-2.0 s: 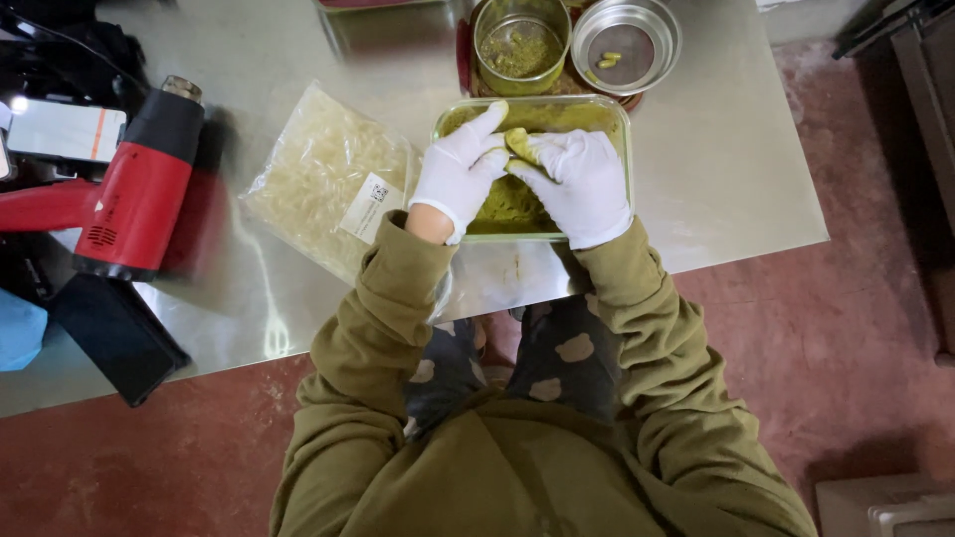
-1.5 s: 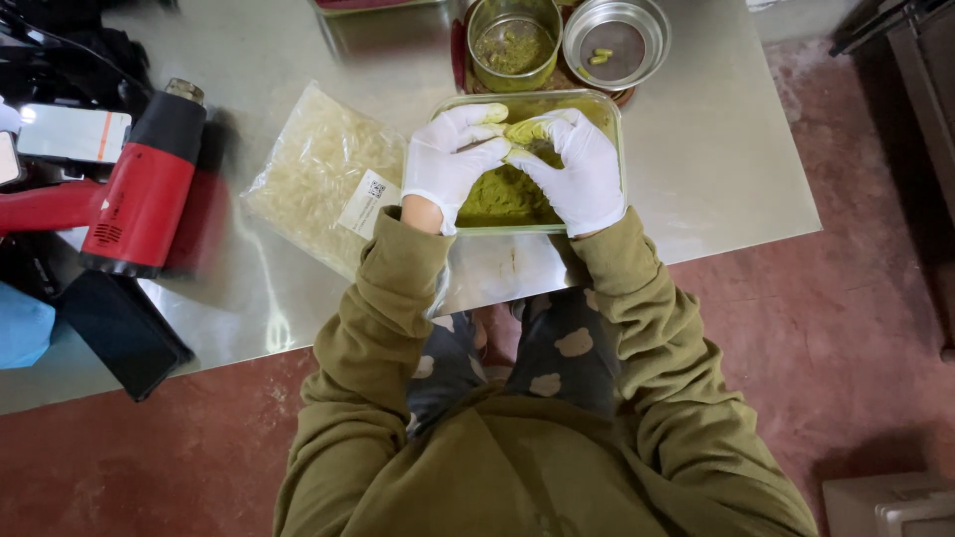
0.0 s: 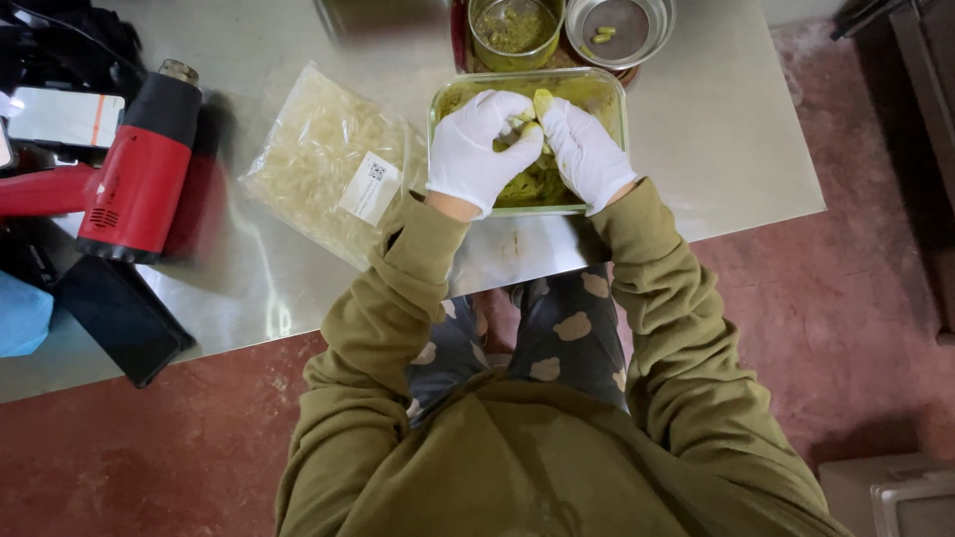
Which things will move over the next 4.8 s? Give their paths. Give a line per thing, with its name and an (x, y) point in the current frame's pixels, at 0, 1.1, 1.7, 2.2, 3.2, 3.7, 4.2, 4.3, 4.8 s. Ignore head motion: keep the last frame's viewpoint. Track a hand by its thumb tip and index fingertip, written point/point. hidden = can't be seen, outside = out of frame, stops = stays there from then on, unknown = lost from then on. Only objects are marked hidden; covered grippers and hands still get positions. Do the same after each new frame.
left hand: (530, 130)/(532, 119) (481, 153)/(482, 150) (483, 159)/(483, 154) (511, 169)/(508, 170) (477, 180)/(481, 178) (487, 175)/(494, 186) (494, 181)/(515, 191) (497, 186)/(508, 194) (513, 182)/(532, 192)
right hand: (542, 108)/(519, 105) (544, 96)/(539, 87) (543, 113)/(572, 118) (550, 112)/(569, 125) stops

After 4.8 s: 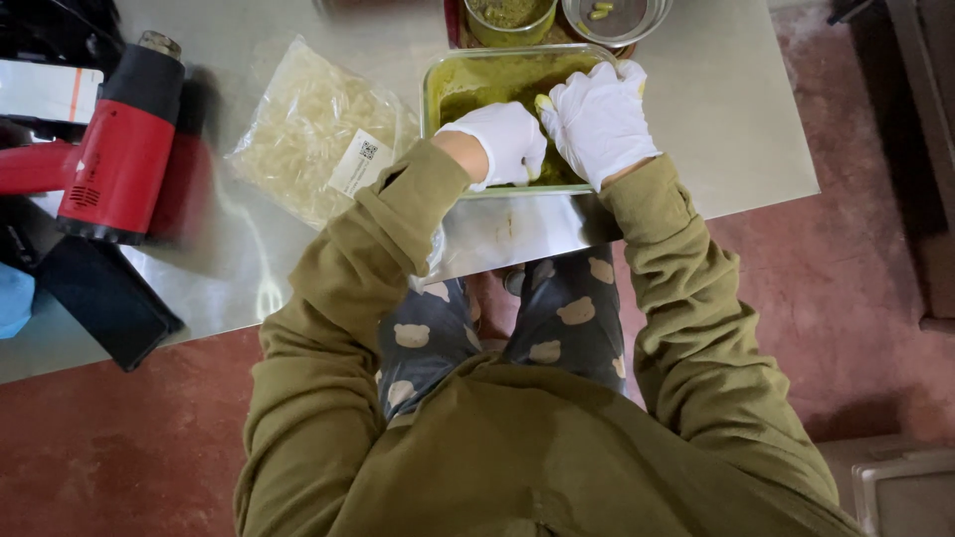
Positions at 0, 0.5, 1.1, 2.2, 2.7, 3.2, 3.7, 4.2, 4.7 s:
left hand: (509, 169)/(529, 180) (522, 171)/(524, 168) (539, 168)/(538, 168) (534, 165)/(556, 161) (508, 142)/(513, 155) (522, 142)/(533, 142) (512, 106)/(514, 85) (517, 115)/(519, 95) (515, 116)/(520, 93)
right hand: (544, 99)/(568, 111) (545, 106)/(566, 111) (566, 111)/(568, 113) (551, 94)/(573, 110) (550, 90)/(575, 108) (554, 88)/(578, 105) (551, 83)/(556, 132) (539, 92)/(539, 125) (547, 101)/(532, 86)

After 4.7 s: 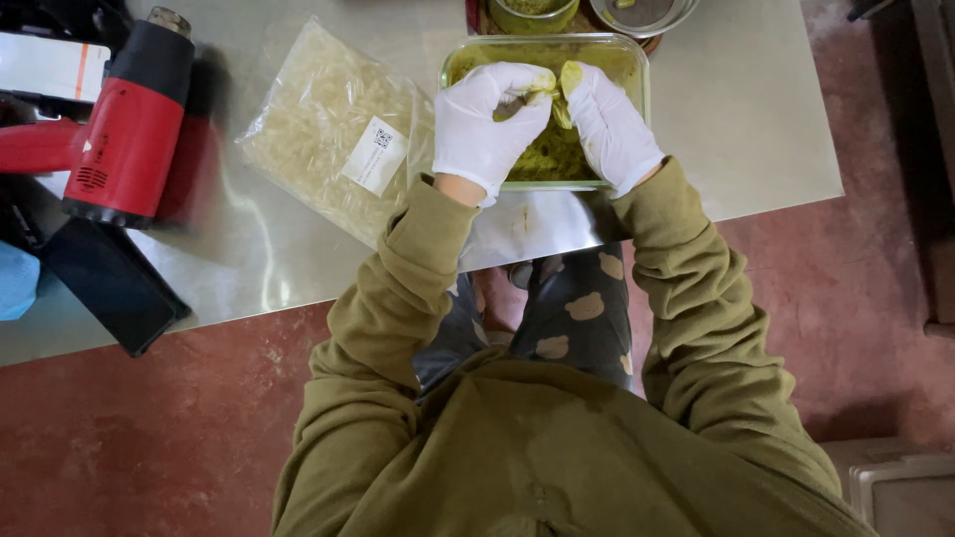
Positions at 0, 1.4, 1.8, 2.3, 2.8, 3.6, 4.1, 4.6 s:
left hand: (541, 102)/(547, 77) (563, 119)/(560, 101) (569, 112)/(566, 102) (558, 113)/(554, 106) (544, 108)/(548, 78) (539, 99)/(551, 71) unknown
right hand: (573, 88)/(557, 71) (568, 83)/(551, 101) (578, 80)/(565, 105) (563, 88)/(548, 108) (571, 99)/(566, 68) (559, 83)/(552, 93) (546, 112)/(560, 119) (548, 107)/(560, 119)

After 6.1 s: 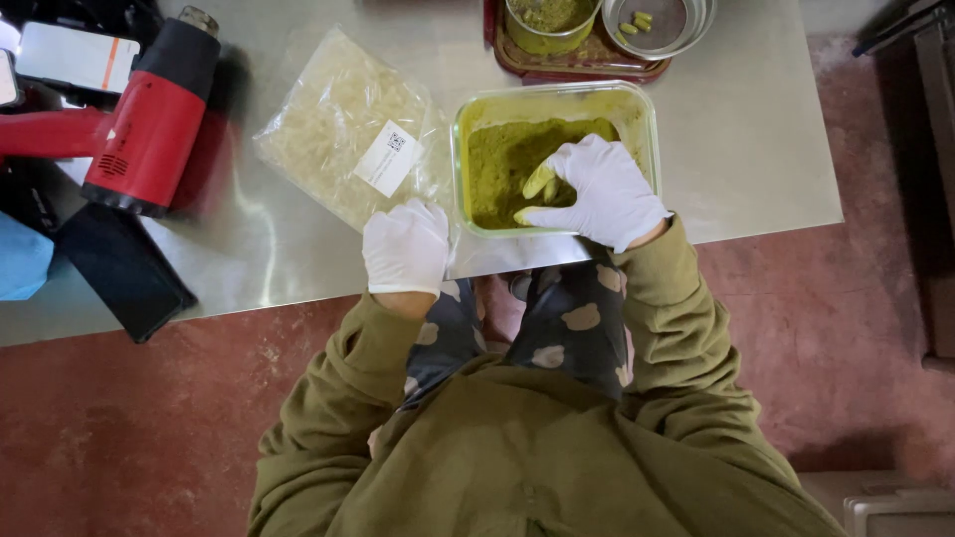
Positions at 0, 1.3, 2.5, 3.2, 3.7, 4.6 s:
left hand: (435, 205)/(426, 226) (569, 160)/(567, 143) (500, 206)/(509, 205) (543, 221)/(554, 223) (565, 219)/(573, 221) (586, 205)/(584, 202)
right hand: (523, 220)/(537, 193) (572, 145)/(569, 148) (600, 126)/(617, 143) (596, 130)/(612, 144) (593, 136)/(608, 145) (619, 117)/(621, 145)

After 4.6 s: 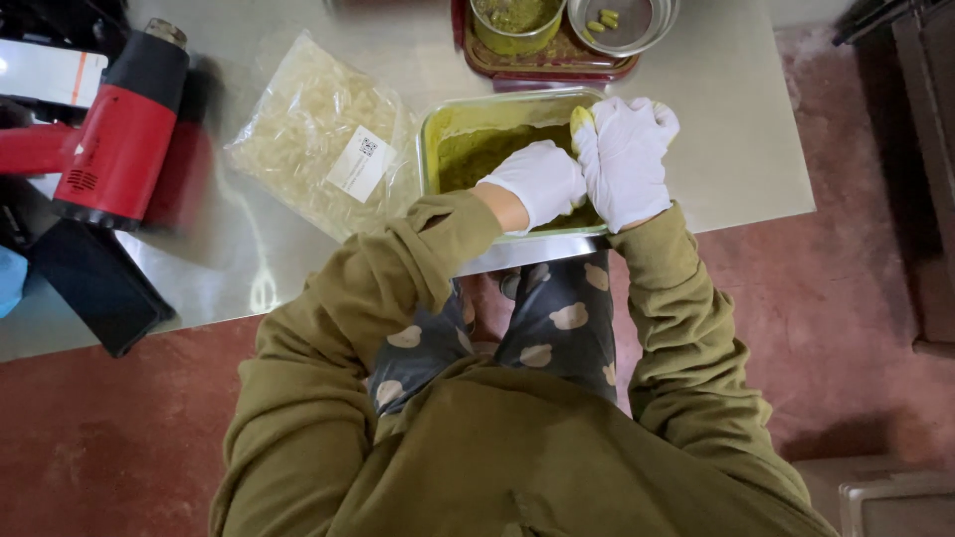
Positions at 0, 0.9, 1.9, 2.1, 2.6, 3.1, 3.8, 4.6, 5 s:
small capsule: hidden hidden hidden hidden (546, 159) (513, 134) (519, 148) hidden hidden
left hand: (559, 205)/(558, 202) (569, 205)/(568, 197) (572, 209)/(570, 204) (577, 206)/(574, 202) (542, 171)/(548, 147) (510, 140)/(510, 117) (521, 158)/(512, 131) (528, 205)/(551, 215) (530, 205)/(549, 216)
right hand: (584, 118)/(588, 145) (589, 114)/(596, 136) (590, 115)/(596, 130) (594, 116)/(598, 126) (599, 121)/(609, 115) (546, 129)/(540, 160) (570, 110)/(556, 144) (593, 115)/(576, 143) (592, 114)/(575, 137)

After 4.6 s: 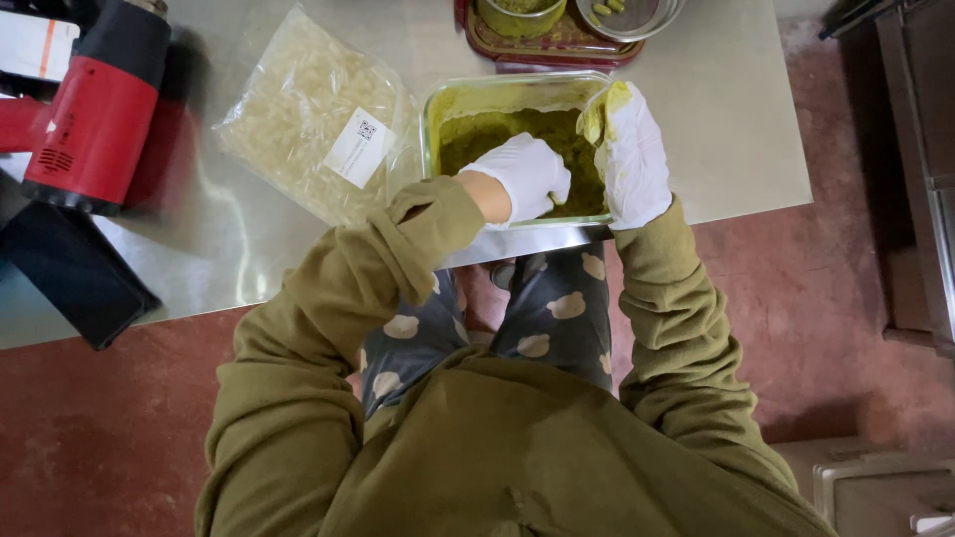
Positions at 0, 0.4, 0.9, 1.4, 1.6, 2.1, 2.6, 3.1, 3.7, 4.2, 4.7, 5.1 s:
small capsule: hidden hidden hidden hidden hidden hidden hidden hidden hidden hidden (526, 129) (556, 109)
left hand: (536, 192)/(559, 202) (538, 192)/(557, 203) (537, 202)/(553, 205) (515, 202)/(544, 204) (511, 198)/(538, 206) (511, 173)/(528, 176) (503, 184)/(528, 194) (537, 182)/(517, 192) (513, 177)/(500, 181) (504, 203)/(492, 208) (521, 138)/(531, 117) (548, 121)/(546, 93)
right hand: (618, 98)/(597, 127) (617, 97)/(595, 121) (617, 95)/(592, 122) (613, 97)/(589, 128) (613, 97)/(588, 127) (613, 95)/(588, 126) (616, 96)/(590, 126) (611, 98)/(590, 123) (609, 97)/(586, 125) (599, 98)/(581, 137) (589, 102)/(573, 145) (590, 101)/(578, 143)

